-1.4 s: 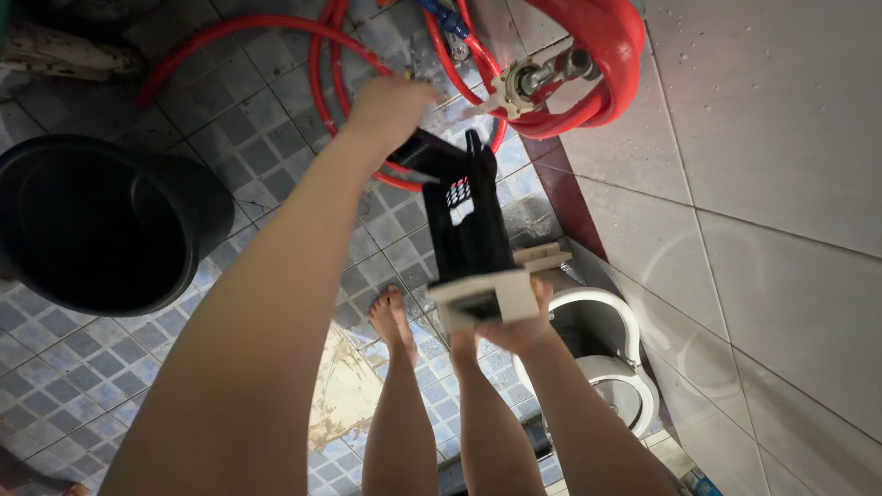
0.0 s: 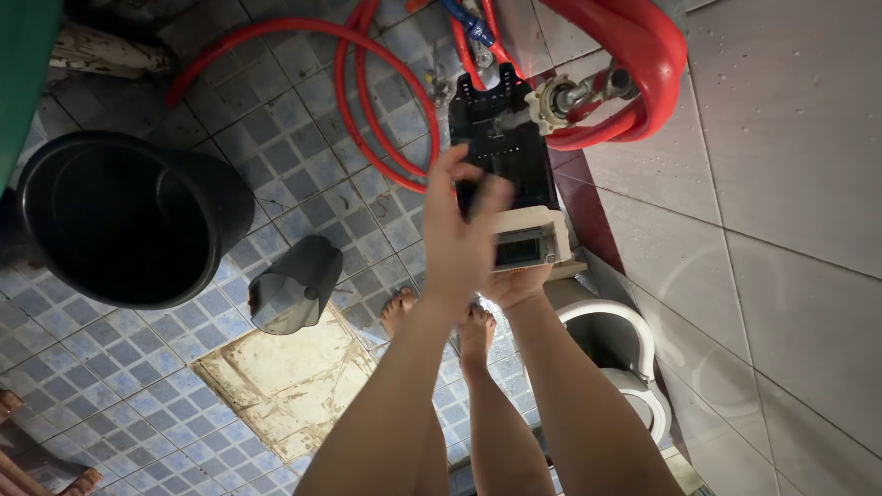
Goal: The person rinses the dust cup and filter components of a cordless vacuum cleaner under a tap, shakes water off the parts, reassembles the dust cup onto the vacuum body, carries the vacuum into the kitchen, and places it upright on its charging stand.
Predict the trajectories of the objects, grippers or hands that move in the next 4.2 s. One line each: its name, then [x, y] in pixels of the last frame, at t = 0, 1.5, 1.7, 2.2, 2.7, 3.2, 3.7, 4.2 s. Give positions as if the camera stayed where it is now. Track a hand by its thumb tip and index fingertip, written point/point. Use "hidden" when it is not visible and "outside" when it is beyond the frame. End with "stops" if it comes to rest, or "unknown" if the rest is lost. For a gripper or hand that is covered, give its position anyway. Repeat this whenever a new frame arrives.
black filter insert with white lid: [504, 172] [510, 175] [471, 147] [482, 154] [530, 177] [489, 139] [426, 135] [425, 142]
left hand: [499, 178]/[464, 145] [510, 183]/[483, 172] [496, 179]/[456, 146] [504, 190]/[462, 152] [523, 85]/[526, 74] [445, 193]/[390, 153] [424, 168]/[346, 189] [432, 207]/[323, 168]
right hand: [550, 214]/[490, 194] [572, 215]/[492, 214] [550, 185]/[520, 170] [498, 205]/[492, 159] [479, 224]/[514, 178] [460, 196]/[509, 143] [436, 174]/[444, 147] [452, 199]/[466, 169]

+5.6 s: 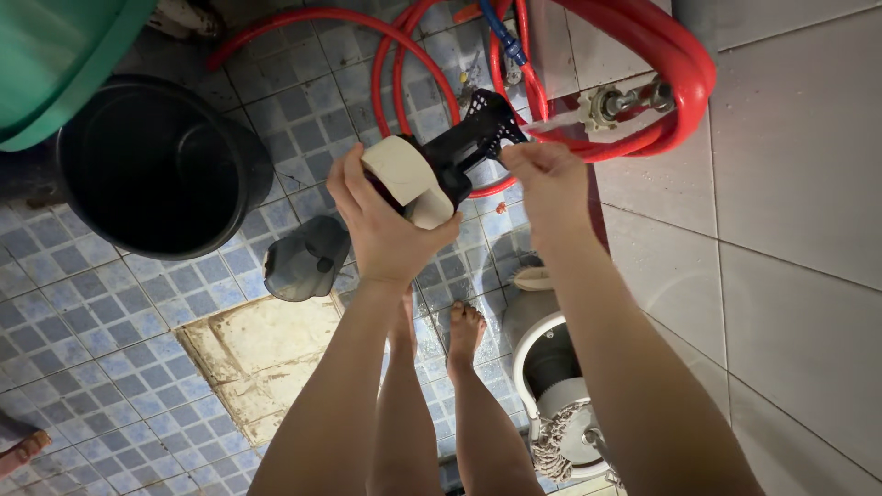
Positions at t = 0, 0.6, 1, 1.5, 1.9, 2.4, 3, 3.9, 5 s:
black filter insert with white lid: [438, 163] [442, 152] [436, 169] [433, 197] [410, 224] [462, 246] [502, 214] [435, 189] [519, 240]
left hand: [454, 211]/[356, 145] [456, 196]/[374, 126] [438, 212]/[386, 138] [435, 233]/[378, 167] [414, 261]/[336, 201] [434, 305]/[362, 204] [433, 244]/[398, 198] [410, 245]/[422, 226] [280, 267]/[239, 253]
right hand: [508, 151]/[513, 148] [557, 126]/[545, 113] [625, 109]/[645, 89] unknown

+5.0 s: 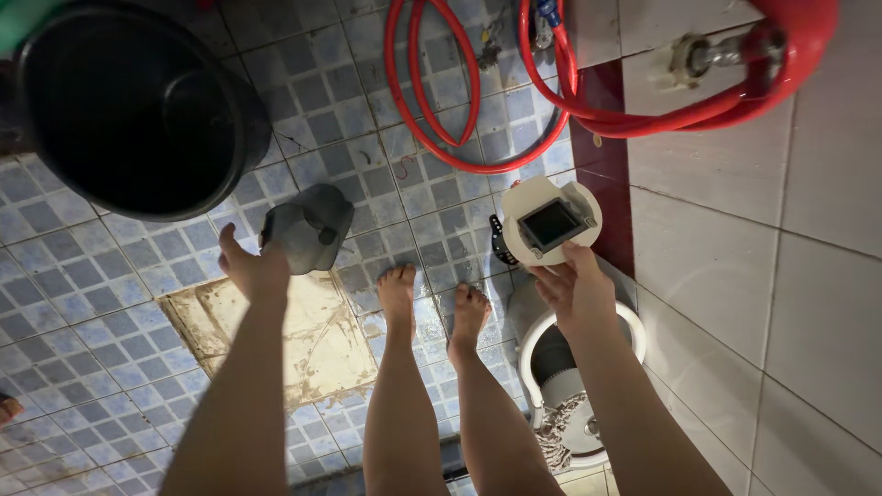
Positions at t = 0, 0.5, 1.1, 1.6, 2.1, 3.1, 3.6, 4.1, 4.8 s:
black filter insert with white lid: [547, 223] [553, 240] [652, 107] hidden hidden hidden hidden hidden hidden
translucent grey dust cup: [307, 229] [337, 207] hidden hidden hidden hidden hidden hidden hidden
left hand: [277, 238]/[232, 220] [309, 241]/[290, 216] outside unknown
right hand: [570, 247]/[555, 244] [574, 269]/[558, 271] [679, 179]/[599, 189] unknown

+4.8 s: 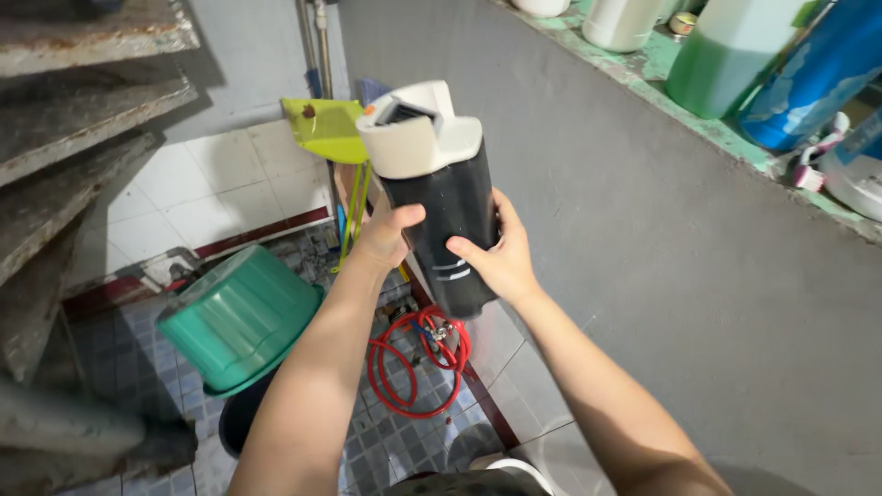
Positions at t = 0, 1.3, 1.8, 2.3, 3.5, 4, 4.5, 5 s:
black filter insert with white lid: [431, 172] [720, 458] outside hidden hidden hidden outside outside
translucent grey dust cup: [448, 241] [638, 495] outside outside outside hidden outside outside
left hand: [418, 209]/[422, 160] [526, 376]/[563, 349] outside outside unknown
right hand: [454, 242]/[473, 191] outside/[712, 487] outside unknown

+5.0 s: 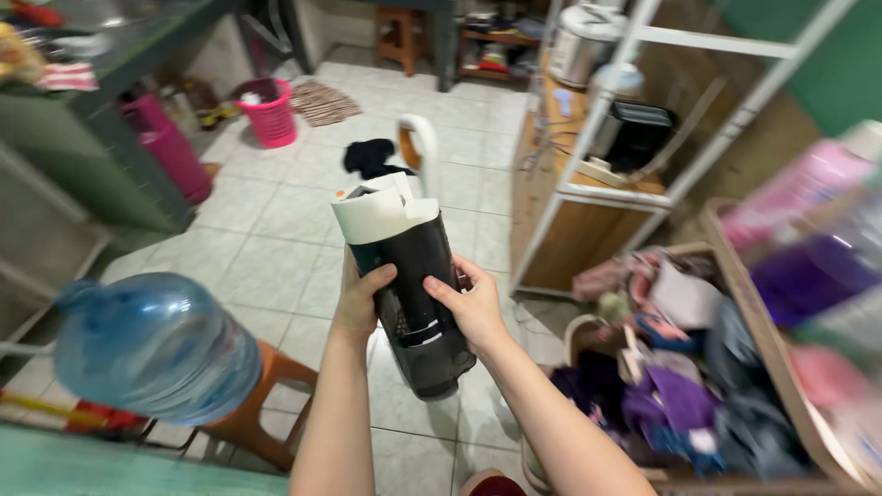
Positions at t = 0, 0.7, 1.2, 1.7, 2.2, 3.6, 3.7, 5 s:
black filter insert with white lid: [397, 259] [328, 148] [278, 111] [267, 47] outside [373, 132] [357, 161] [392, 293]
translucent grey dust cup: [416, 311] [346, 186] [293, 148] [275, 87] [303, 18] [396, 116] [383, 143] [383, 285]
left hand: [394, 269]/[379, 217] [266, 242]/[221, 241] [255, 141]/[206, 122] [256, 66]/[226, 37] [306, 15]/outside [333, 133]/[381, 97] [322, 153]/[373, 131] [390, 282]/[414, 296]
right hand: [428, 280]/[431, 263] [353, 153]/[348, 157] [301, 120]/[299, 121] [298, 60]/[289, 67] [336, 5]/[339, 9] [348, 142]/[373, 159] [334, 165]/[355, 179] [383, 277]/[384, 312]

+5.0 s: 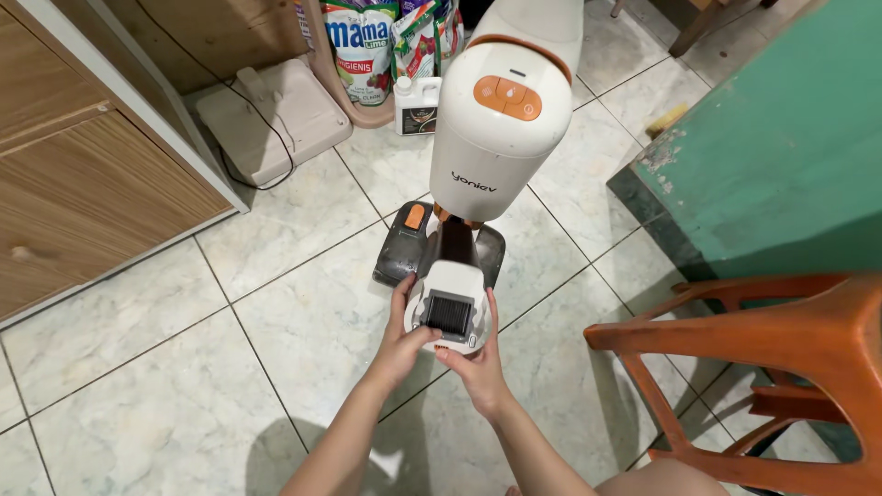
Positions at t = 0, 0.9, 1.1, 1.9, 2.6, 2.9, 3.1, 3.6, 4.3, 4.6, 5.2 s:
black filter insert with white lid: [449, 309] [461, 223] [462, 219] [469, 207] [468, 211] [467, 209] [471, 202] [474, 202] [467, 201] hidden hidden
translucent grey dust cup: [448, 342] hidden hidden hidden hidden hidden [459, 215] [461, 212] hidden hidden hidden
white and orange upright cordless vacuum: [489, 152] [489, 152] [497, 133] [509, 122] [517, 121] [509, 110] [524, 111] [521, 117] [501, 118] [502, 111] hidden
left hand: [433, 334]/[413, 275] [456, 231]/[432, 219] [455, 231]/[419, 216] [467, 201]/[440, 172] [481, 210]/[457, 95] [471, 213]/[477, 99] [441, 223]/[468, 117] [453, 220]/[462, 122] [468, 204]/[457, 92] [469, 193]/[415, 35] unknown
right hand: [440, 352]/[489, 291] [609, 83]/[666, 36] outside outside outside outside [514, 217]/[548, 123] [473, 232]/[477, 190] [494, 196]/[528, 119] [555, 72]/outside outside

